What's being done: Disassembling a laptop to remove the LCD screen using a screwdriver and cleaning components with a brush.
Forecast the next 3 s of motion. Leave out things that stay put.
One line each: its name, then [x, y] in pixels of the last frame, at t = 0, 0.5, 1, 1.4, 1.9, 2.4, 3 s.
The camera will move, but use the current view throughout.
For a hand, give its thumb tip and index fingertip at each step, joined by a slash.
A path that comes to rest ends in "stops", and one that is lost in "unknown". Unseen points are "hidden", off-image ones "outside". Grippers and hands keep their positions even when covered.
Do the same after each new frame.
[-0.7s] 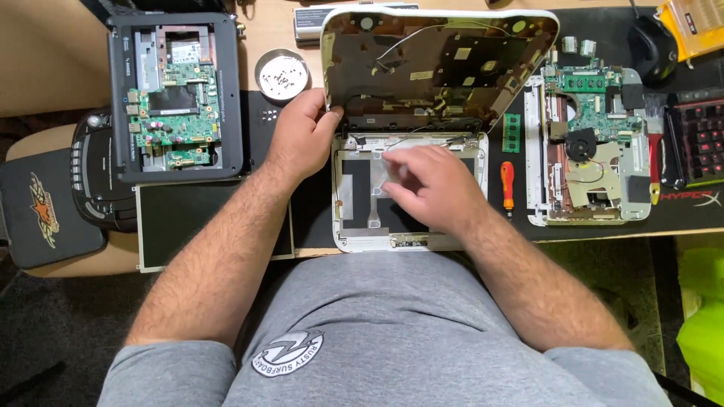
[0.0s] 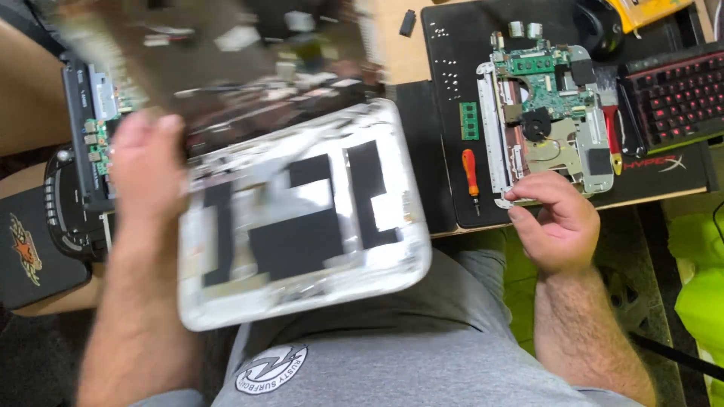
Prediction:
white hinged laptop shell: [277, 138] [136, 220] [369, 193] [370, 189] [369, 188] [371, 191] [359, 218]
red-handled paintbrush: [611, 122] [611, 122] [611, 122] [611, 122] [606, 112] [674, 83] [367, 134]
left hand: [174, 121]/[179, 129] [101, 262]/[45, 229] [289, 163]/[296, 171] [296, 167]/[299, 182] [322, 211]/[278, 145] [303, 224]/[280, 162] [282, 251]/[281, 179]
right hand: [510, 205]/[514, 193] [478, 216]/[477, 208] [493, 257]/[468, 206] [627, 150]/[627, 138] [607, 145]/[612, 129] [655, 111]/[658, 126] [387, 128]/[370, 122]

